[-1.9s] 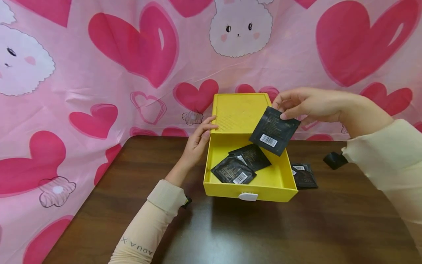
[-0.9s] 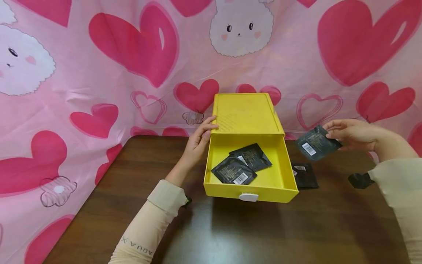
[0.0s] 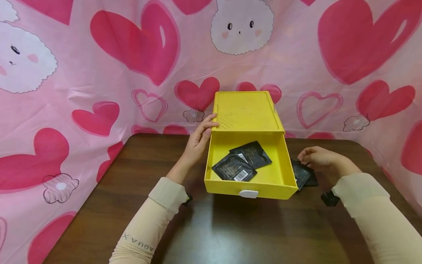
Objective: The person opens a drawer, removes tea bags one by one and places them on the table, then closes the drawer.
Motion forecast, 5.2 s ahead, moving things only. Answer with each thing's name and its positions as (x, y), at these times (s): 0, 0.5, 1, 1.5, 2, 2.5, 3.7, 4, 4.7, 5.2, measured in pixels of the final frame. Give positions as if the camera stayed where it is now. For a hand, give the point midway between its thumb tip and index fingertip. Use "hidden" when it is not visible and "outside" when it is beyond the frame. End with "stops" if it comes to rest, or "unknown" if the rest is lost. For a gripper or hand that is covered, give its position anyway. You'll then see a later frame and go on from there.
black tea bag with barcode: (234, 169) (234, 169) (234, 169) (234, 169) (236, 168) (235, 165) (268, 129) (285, 124) (319, 138) (301, 169)
right hand: (301, 162) (301, 131) (238, 144) (224, 156) (226, 163) (227, 162) (264, 120) (283, 112) (324, 129) (301, 161)

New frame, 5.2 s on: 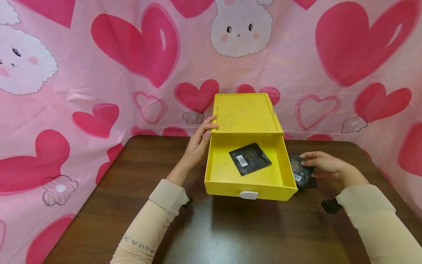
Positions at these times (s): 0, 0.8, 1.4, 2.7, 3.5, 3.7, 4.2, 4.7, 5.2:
black tea bag with barcode: (300, 171) (297, 184) (297, 184) hidden hidden hidden hidden hidden hidden
black tea bag with barcode: (250, 159) (250, 159) (250, 159) (250, 166) (253, 173) (255, 173) (259, 158) (277, 145) (301, 127)
right hand: (299, 163) (305, 147) (268, 129) (233, 161) (240, 165) (241, 164) (252, 141) (279, 124) (313, 110)

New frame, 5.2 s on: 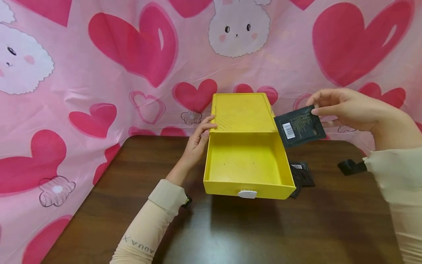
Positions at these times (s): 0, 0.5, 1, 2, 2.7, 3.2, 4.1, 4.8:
yellow drawer with white handle: (249, 172) (249, 172) (249, 172) (249, 172) (250, 159) (246, 144) stops
black tea bag with barcode: (299, 126) (312, 135) (297, 167) (290, 178) (290, 178) (290, 178) hidden hidden
right hand: (311, 109) (326, 122) (304, 158) (306, 183) (294, 172) (285, 144) (250, 162) (248, 174)

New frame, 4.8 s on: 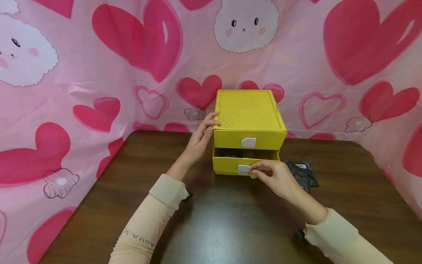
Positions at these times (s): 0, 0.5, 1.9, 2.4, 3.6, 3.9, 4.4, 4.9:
yellow drawer with white handle: (246, 162) (246, 173) (247, 188) stops
floral tea bag with teal label: hidden (229, 156) (229, 156) (229, 156) (226, 160) (226, 161) (235, 172) (252, 166)
right hand: (252, 173) (255, 198) (277, 217) (250, 163) (233, 162) (233, 162) (245, 165) (261, 156)

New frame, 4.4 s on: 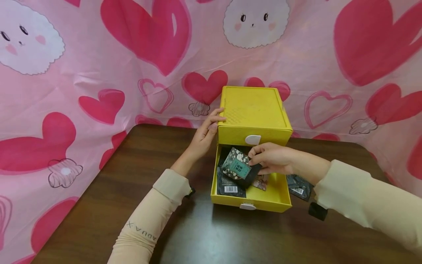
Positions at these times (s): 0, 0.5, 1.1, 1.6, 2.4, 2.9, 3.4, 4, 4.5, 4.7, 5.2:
floral tea bag with teal label: (241, 167) (259, 162) (301, 161) (303, 166) (291, 172) stops
black tea bag with barcode: (231, 185) (231, 185) (231, 185) (231, 185) (231, 185) (231, 185) (231, 185) (231, 183) (232, 183) (232, 183) (236, 176)
right hand: (249, 162) (266, 153) (307, 150) (308, 157) (307, 153) (261, 155) (224, 167) (226, 174) (228, 177) (229, 178) (234, 167)

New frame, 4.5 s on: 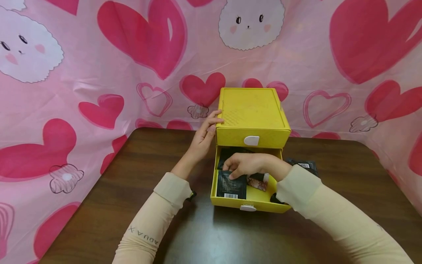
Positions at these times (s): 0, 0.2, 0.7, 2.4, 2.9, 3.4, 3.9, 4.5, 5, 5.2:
black tea bag with barcode: (231, 185) (232, 185) (235, 178) hidden (296, 171) (293, 177) (293, 177) hidden hidden hidden
floral tea bag with orange label: (252, 162) (252, 162) (252, 162) (252, 162) (252, 162) (252, 162) (252, 162) (253, 168) (248, 181) (248, 188)
right hand: (227, 179) (228, 180) (233, 169) unknown

